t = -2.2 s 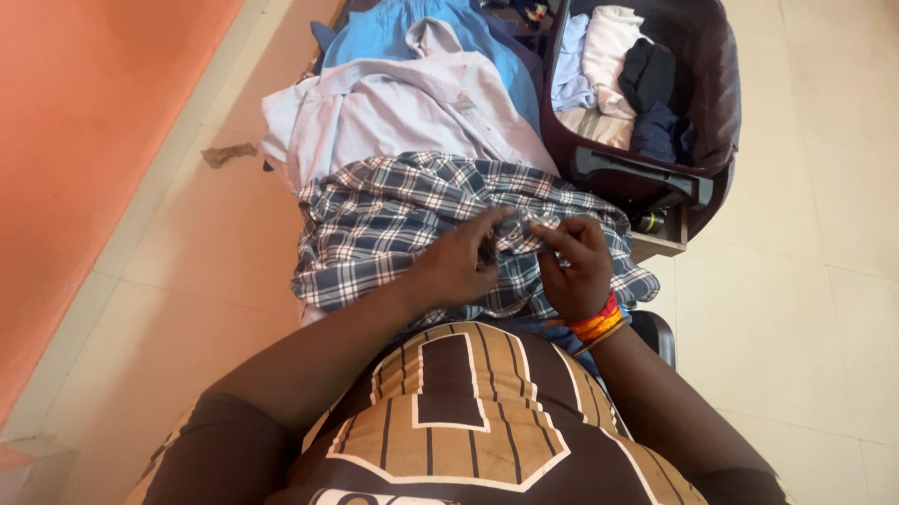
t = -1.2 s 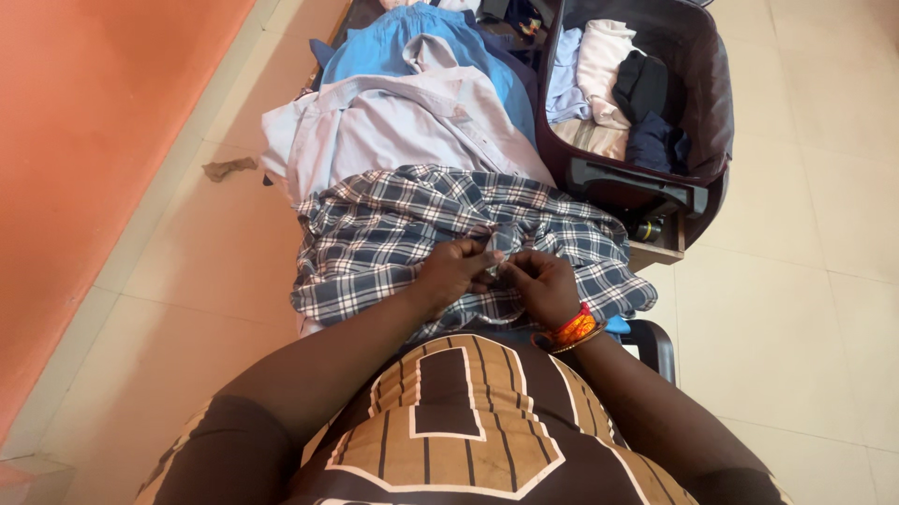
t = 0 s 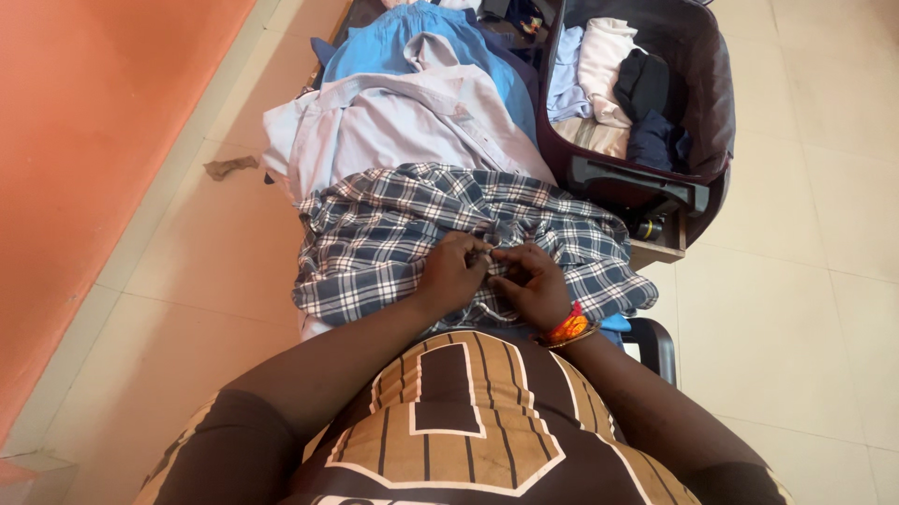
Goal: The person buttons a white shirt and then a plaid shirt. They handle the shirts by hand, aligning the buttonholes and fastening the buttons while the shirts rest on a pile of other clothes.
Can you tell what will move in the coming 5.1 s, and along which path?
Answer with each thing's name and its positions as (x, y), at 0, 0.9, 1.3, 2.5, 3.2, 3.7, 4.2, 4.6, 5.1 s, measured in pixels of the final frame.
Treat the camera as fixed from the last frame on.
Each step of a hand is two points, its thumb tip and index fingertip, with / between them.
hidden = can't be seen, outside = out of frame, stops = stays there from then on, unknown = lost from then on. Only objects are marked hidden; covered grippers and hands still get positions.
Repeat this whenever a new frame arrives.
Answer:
left hand: (487, 262)/(485, 249) (499, 267)/(490, 264) (496, 266)/(485, 266) (498, 259)/(489, 252) (480, 262)/(475, 260) (487, 272)/(487, 248) (492, 266)/(485, 265) (489, 279)/(484, 269) (488, 263)/(482, 257)
right hand: (491, 283)/(494, 257) (505, 265)/(501, 263) (505, 267)/(498, 263) (507, 258)/(501, 254) (540, 247)/(531, 241) (491, 273)/(500, 261) (503, 267)/(506, 258) (508, 268)/(498, 267) (500, 268)/(493, 267)

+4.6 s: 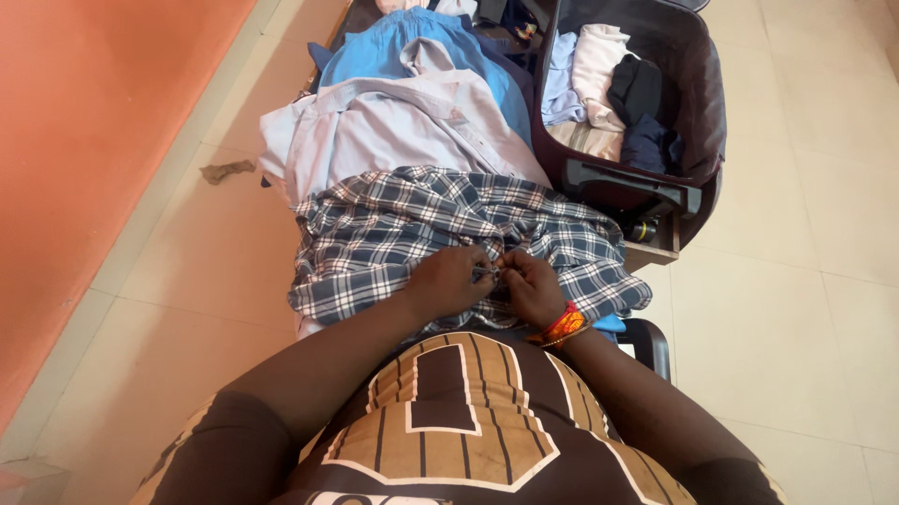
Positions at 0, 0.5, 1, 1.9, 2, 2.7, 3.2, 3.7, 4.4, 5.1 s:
left hand: (488, 281)/(482, 271) (487, 264)/(481, 259) (490, 272)/(483, 263) (480, 280)/(482, 266) (478, 280)/(481, 266) (473, 275)/(481, 262) (486, 273)/(479, 269) (480, 262)/(479, 276) (465, 303)/(464, 273) (420, 257)/(404, 212)
right hand: (506, 269)/(497, 269) (498, 270)/(492, 268) (496, 267)/(498, 268) (500, 270)/(494, 280) (499, 272)/(493, 280) (497, 271)/(489, 276) (491, 276)/(492, 275) (488, 281)/(497, 277) (513, 260)/(508, 254) (531, 255)/(542, 246)

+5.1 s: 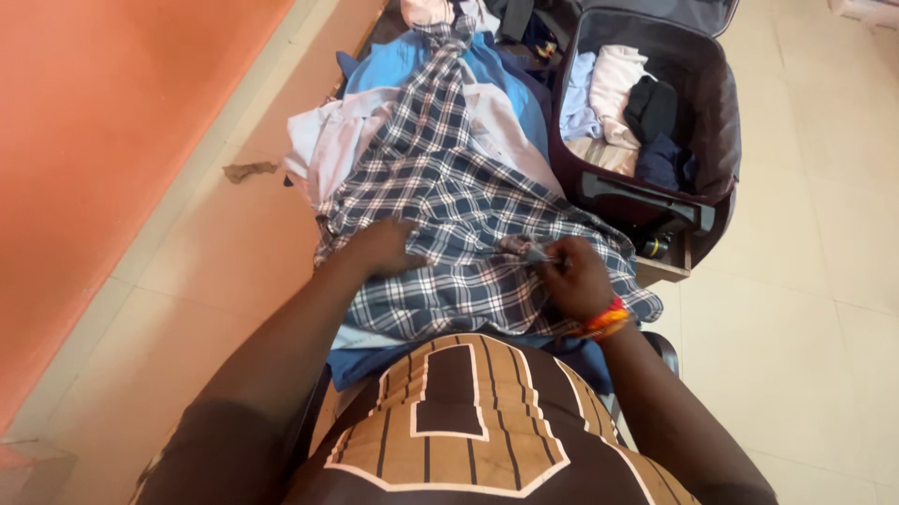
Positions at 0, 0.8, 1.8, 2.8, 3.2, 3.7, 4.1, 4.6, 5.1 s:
dark blue and white plaid shirt: (466, 229) (469, 228) (523, 250) (515, 235) stops
left hand: (429, 260)/(415, 216) (344, 215)/(329, 233) (502, 216)/(505, 215) (507, 255)/(500, 261) (503, 258)/(512, 259) (501, 271)/(500, 261) (505, 268)/(500, 254) (500, 268)/(492, 266) (498, 274)/(493, 271)
right hand: (540, 263)/(551, 254) (656, 383)/(635, 301) (615, 349)/(626, 346) (533, 257)/(529, 261) (549, 249)/(537, 256) (532, 257)/(537, 242) (513, 268)/(518, 278) (514, 265)/(519, 277) (511, 272)/(505, 287)

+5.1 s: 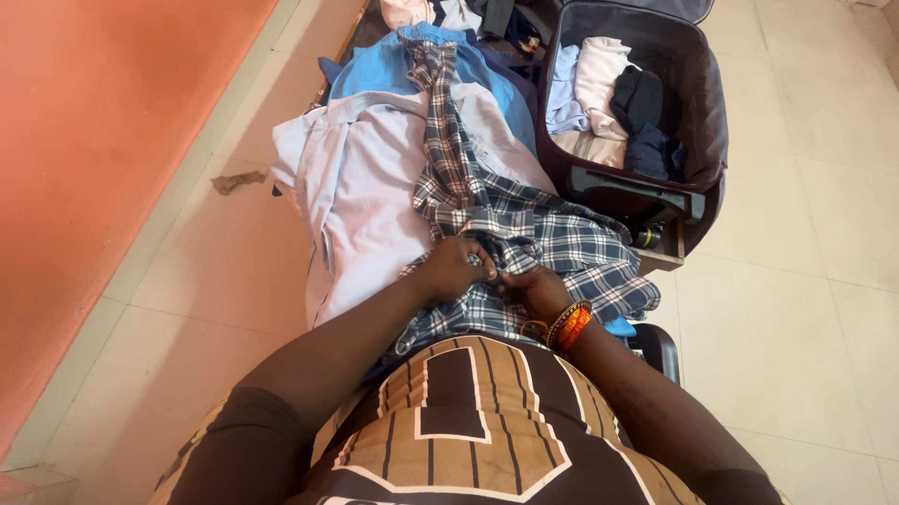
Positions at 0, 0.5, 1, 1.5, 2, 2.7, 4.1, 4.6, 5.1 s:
dark blue and white plaid shirt: (507, 236) (506, 234) (506, 235) (506, 234) (506, 236) (505, 236) (504, 239) (492, 248) (491, 248)
left hand: (492, 275)/(487, 272) (493, 279)/(489, 278) (497, 276)/(486, 273) (493, 280)/(485, 272) (495, 267)/(485, 271) (498, 281)/(483, 278) (468, 280)/(453, 271) (465, 264)/(470, 241) (465, 256)/(460, 243)
right hand: (505, 272)/(500, 287) (507, 275)/(504, 286) (503, 278)/(504, 294) (504, 273)/(506, 288) (495, 281)/(501, 296) (502, 283)/(502, 295) (526, 255)/(528, 262) (517, 233)/(518, 238) (540, 226)/(539, 214)

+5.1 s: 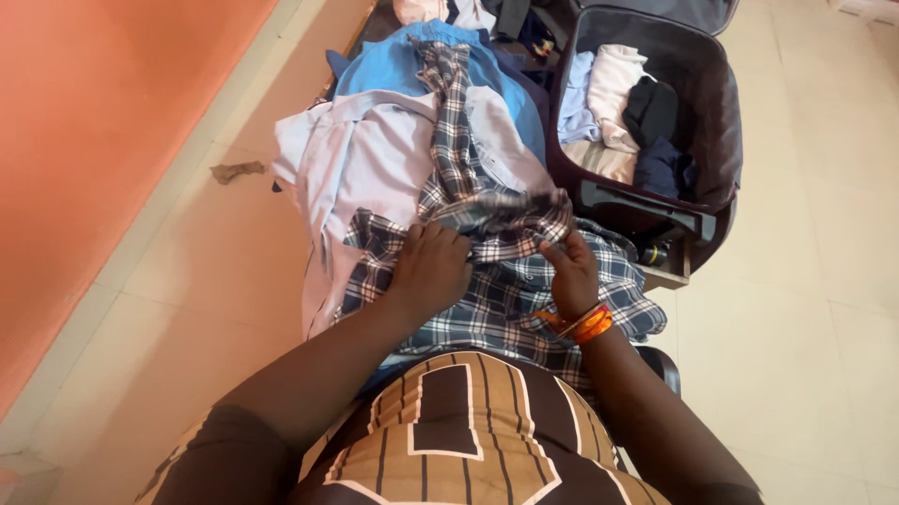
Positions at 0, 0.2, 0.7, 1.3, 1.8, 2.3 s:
left hand: (468, 267)/(464, 253) (477, 273)/(473, 263) (491, 262)/(479, 263) (491, 276)/(480, 269) (483, 271)/(480, 268) (489, 282)/(478, 280)
right hand: (547, 241)/(546, 228) (547, 235)/(546, 237) (499, 271)/(518, 233) (498, 270)/(498, 282) (491, 275)/(503, 283) (492, 281)/(492, 289)

